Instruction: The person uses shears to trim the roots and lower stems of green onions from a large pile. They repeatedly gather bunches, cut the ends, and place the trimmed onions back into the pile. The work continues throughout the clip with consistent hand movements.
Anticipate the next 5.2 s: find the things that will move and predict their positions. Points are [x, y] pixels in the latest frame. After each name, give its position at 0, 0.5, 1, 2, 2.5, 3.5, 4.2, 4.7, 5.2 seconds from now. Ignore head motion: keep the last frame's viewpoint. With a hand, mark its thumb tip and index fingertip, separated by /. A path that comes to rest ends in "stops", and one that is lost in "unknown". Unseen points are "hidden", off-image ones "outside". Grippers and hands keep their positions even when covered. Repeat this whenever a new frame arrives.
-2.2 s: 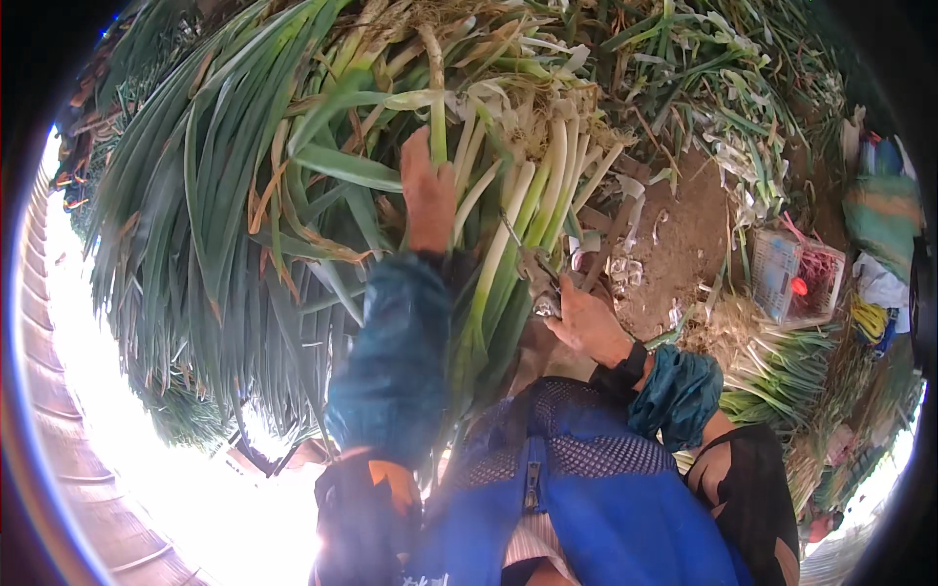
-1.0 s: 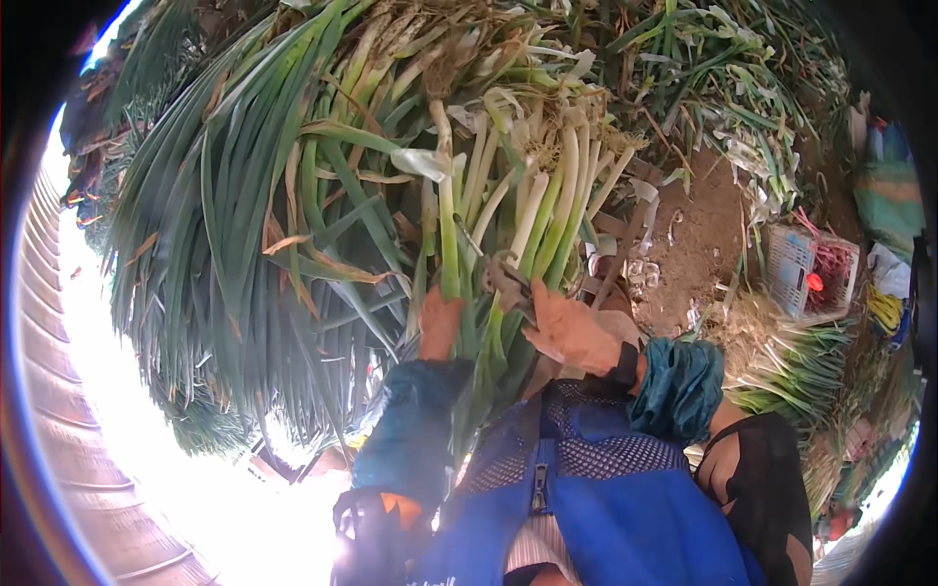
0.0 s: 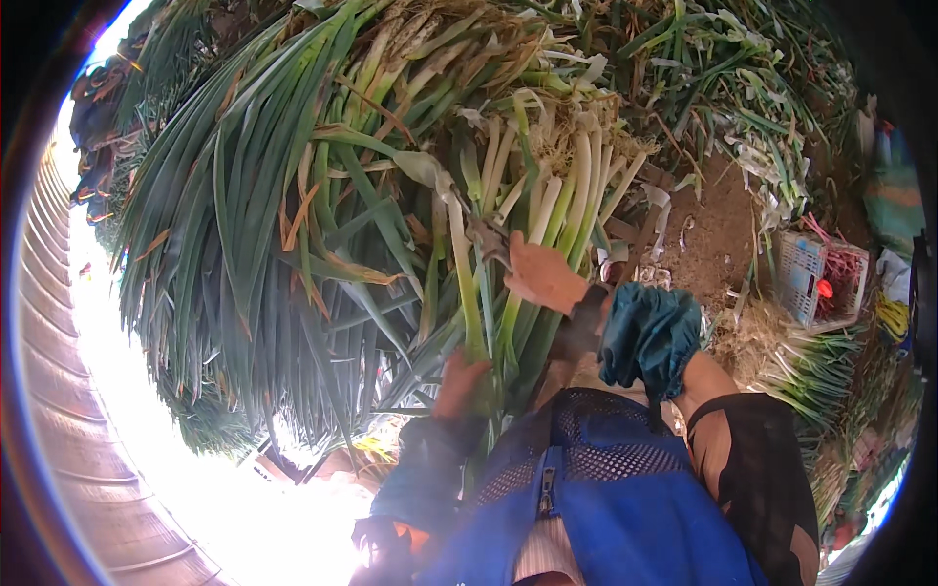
metal trimming tool with thin tip: [488, 239] [548, 272] [573, 242] [541, 285] [549, 263] [518, 242] [516, 251] [523, 233] [554, 230]
green onion with loose outer leaf: [473, 322] [517, 297] [533, 274] [533, 274] hidden hidden hidden hidden hidden
thick green onion: hidden hidden hidden [477, 253] [491, 186] [476, 298] [476, 312] [484, 315] [522, 289]
slender green onion: hidden hidden hidden [439, 240] [451, 211] stops
left hand: [487, 367]/[483, 353] [521, 362]/[507, 333] [422, 233]/[405, 195] [462, 374]/[450, 340] [482, 219]/[474, 207] [480, 323]/[483, 318] [478, 337]/[484, 324] [481, 348]/[491, 331] [516, 279]/[507, 265]
right hand: [510, 276]/[522, 244] [567, 321]/[581, 270] [582, 295]/[595, 251] [562, 332]/[573, 284] [567, 315]/[581, 279] [541, 284]/[553, 261] [541, 288]/[551, 267] [546, 270]/[556, 247] [570, 283]/[582, 247]

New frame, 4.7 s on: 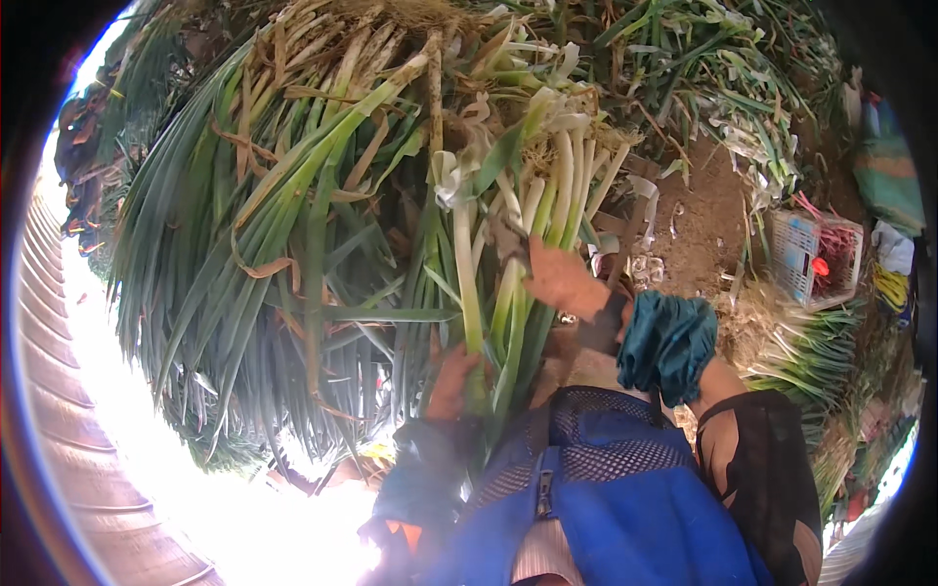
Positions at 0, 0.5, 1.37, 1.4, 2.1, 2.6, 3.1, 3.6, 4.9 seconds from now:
metal trimming tool with thin tip: [507, 239] [539, 234] [528, 267] [528, 267] [518, 306] [510, 269] [508, 251] [500, 196] [520, 321]
thick green onion: [473, 325] [506, 299] stops
slender green onion: [429, 227] [429, 227] [438, 214] [440, 216] [466, 243] [463, 236] [461, 271] [466, 289] hidden
leafy green onion: [311, 161] [311, 161] [311, 161] [311, 161] [311, 161] [311, 161] [311, 161] [311, 161] [453, 284]
left hand: [475, 356]/[483, 338] [504, 285]/[494, 271] [445, 222]/[428, 209] [446, 229]/[427, 216] [459, 249]/[459, 248] [471, 247]/[463, 238] [472, 284]/[456, 262] [474, 312]/[466, 288] [459, 265]/[467, 263]
right hand: [532, 275]/[541, 250] [558, 286]/[568, 248] [549, 312]/[556, 274] [549, 314]/[556, 274] [547, 350]/[551, 297] [534, 303]/[544, 270] [535, 297]/[545, 266] [522, 237]/[534, 207] [546, 365]/[552, 312]

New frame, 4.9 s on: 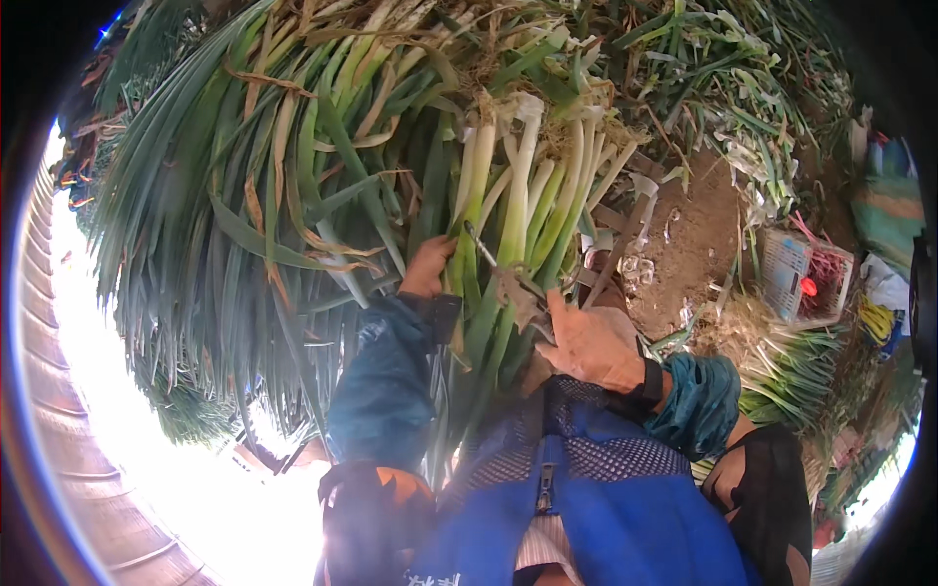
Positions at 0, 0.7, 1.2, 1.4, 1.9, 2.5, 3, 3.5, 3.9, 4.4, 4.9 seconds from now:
metal trimming tool with thin tip: [519, 296] [520, 291] [546, 281] [521, 315] [516, 291] [516, 218] [504, 204] [493, 196] [547, 226] [532, 244] [555, 273]
leafy green onion: [463, 242] [469, 248] [462, 274] [458, 255] [454, 242] [458, 251] [456, 287] [468, 298] [450, 254] [450, 254] hidden
small bunch of green onions: hidden hidden hidden hidden hidden hidden hidden hidden hidden [341, 96] [485, 250]
left hand: [457, 238]/[466, 238] [460, 233]/[471, 237] [450, 273]/[463, 263] [450, 270]/[444, 259] [450, 260]/[441, 253] [463, 263]/[456, 256] [463, 314]/[462, 309] [472, 328]/[470, 320] [404, 136]/[392, 117] [329, 122]/[328, 117] [492, 287]/[471, 260]
right hand: [542, 344]/[553, 290] [542, 339]/[553, 286] [564, 341]/[579, 291] [550, 365]/[559, 313] [536, 335]/[549, 297] [535, 268]/[548, 237] [519, 247]/[533, 220] [515, 236]/[525, 209] [560, 274]/[576, 237] [547, 293]/[563, 246] [570, 324]/[587, 276]

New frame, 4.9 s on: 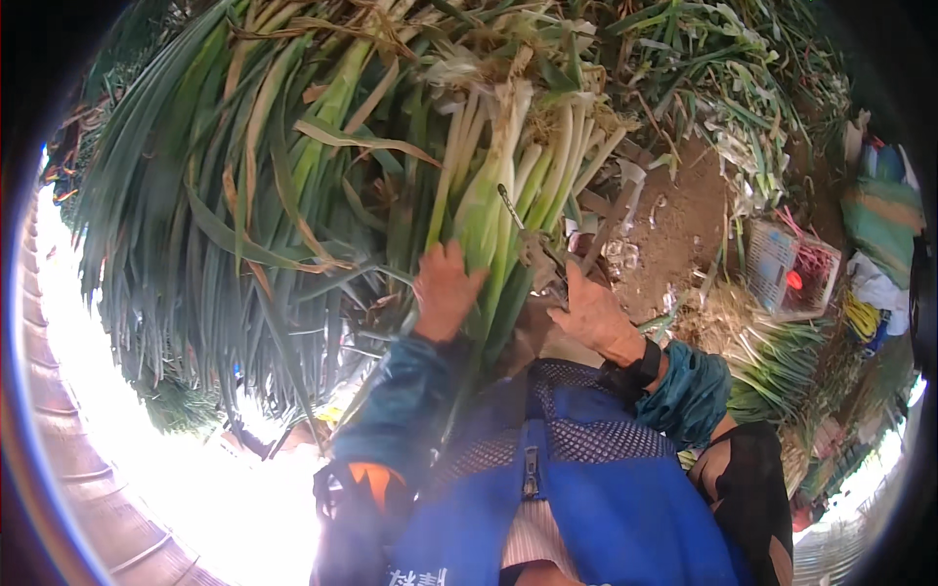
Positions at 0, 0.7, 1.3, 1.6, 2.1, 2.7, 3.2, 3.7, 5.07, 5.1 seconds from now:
metal trimming tool with thin tip: [539, 259] [515, 283] [520, 192] [508, 218] [497, 161] [517, 212] [478, 230] [497, 279] [478, 233] [480, 219]
small bunch of green onions: [469, 234] [460, 230] [448, 232] [446, 249] [445, 255] [465, 244] hidden hidden hidden hidden
long green onion: hidden hidden hidden hidden hidden [324, 107] [379, 138] [443, 204] [429, 262] [429, 270]
left hand: [476, 273]/[455, 245] [453, 231]/[433, 219] [447, 264]/[425, 253] [450, 293]/[428, 280] [452, 305]/[427, 291] [331, 153]/[315, 141] [369, 186]/[351, 169] [443, 239]/[420, 216] [439, 309]/[414, 276] [440, 312]/[414, 279]
right hand: [554, 311]/[571, 264] [537, 333]/[554, 283] [534, 243]/[548, 217] [530, 267]/[541, 240] [521, 202]/[532, 167] [534, 263]/[547, 219] [502, 292]/[518, 237] [523, 334]/[537, 282] [507, 274]/[517, 242] [505, 259]/[517, 227]

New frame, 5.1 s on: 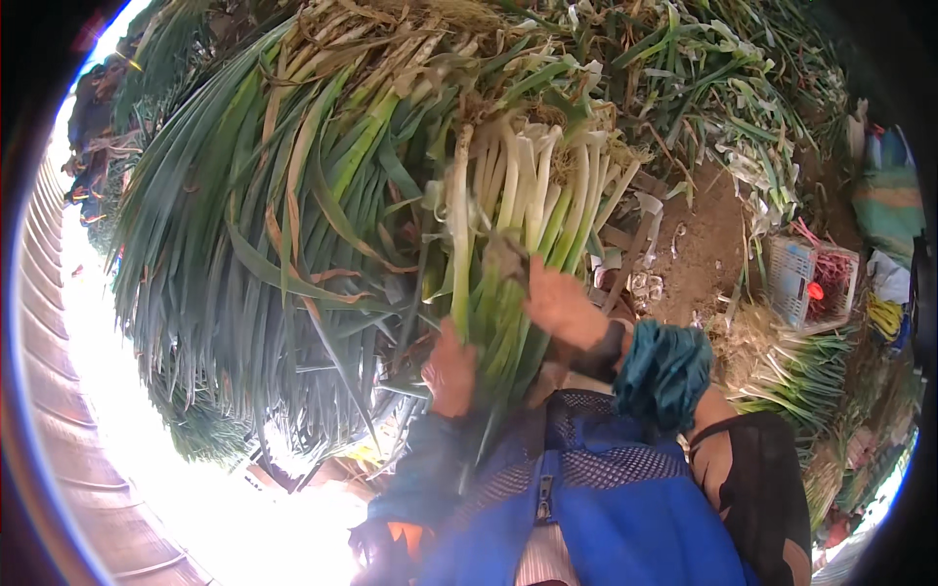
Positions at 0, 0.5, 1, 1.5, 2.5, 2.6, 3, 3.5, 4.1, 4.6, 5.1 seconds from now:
metal trimming tool with thin tip: [507, 258] [492, 232] [545, 277] [576, 195] [500, 261] [505, 281] [523, 286] [523, 275] [515, 182] [522, 189] [539, 181]
long green onion: [460, 308] [467, 315] [490, 247] [509, 303] [497, 242] hidden hidden hidden hidden hidden hidden
green onion with pale stalk: hidden hidden hidden hidden [463, 220] [474, 231] [476, 224] [475, 239] [472, 255] [471, 266] [507, 290]
left hand: [472, 347]/[446, 317] [479, 356]/[455, 329] [495, 290]/[472, 253] [515, 354]/[489, 317] [460, 266]/[441, 236] [467, 274]/[443, 235] [480, 259]/[452, 237] [470, 239]/[468, 237] [467, 275]/[461, 266] [469, 295]/[461, 284] [498, 322]/[481, 311]
right hand: [532, 295]/[542, 264] [520, 265]/[527, 234] [559, 334]/[582, 286] [566, 239]/[584, 206] [521, 313]/[537, 266] [529, 332]/[540, 279] [543, 341]/[555, 288] [548, 315]/[557, 280] [531, 230]/[546, 205] [538, 228]/[552, 208] [551, 232]/[566, 204]

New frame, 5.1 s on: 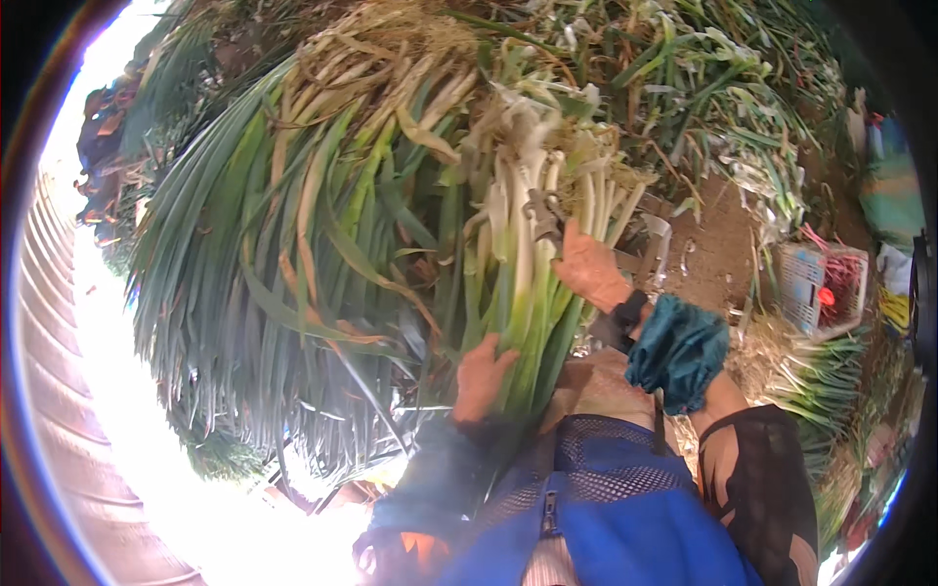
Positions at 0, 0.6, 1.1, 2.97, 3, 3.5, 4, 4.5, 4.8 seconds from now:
metal trimming tool with thin tip: [544, 215] [526, 261] [479, 281] [523, 304] [524, 304] [518, 313] [505, 299] [526, 255] [568, 264]
green onion with pale stalk: [517, 322] [460, 312] hidden hidden hidden hidden hidden hidden hidden
green onion with pale stalk: hidden [361, 208] [438, 256] hidden hidden hidden hidden hidden hidden
green onion with straight stalk: hidden hidden hidden [456, 244] [456, 240] [464, 320] [468, 337] [475, 326] [503, 321]
left hand: [509, 354]/[493, 343] [373, 248]/[346, 230] [434, 307]/[415, 280] [476, 260]/[457, 255] [475, 251]/[457, 247] [478, 346]/[460, 336] [481, 355]/[459, 337] [490, 355]/[464, 321] [511, 358]/[489, 324]
right hand: [558, 266]/[571, 236] [537, 312]/[553, 271] [507, 325]/[519, 286] [541, 350]/[555, 316] [543, 352]/[557, 318] [541, 357]/[554, 320] [531, 342]/[544, 311] [544, 303]/[558, 275] [571, 314]/[589, 289]

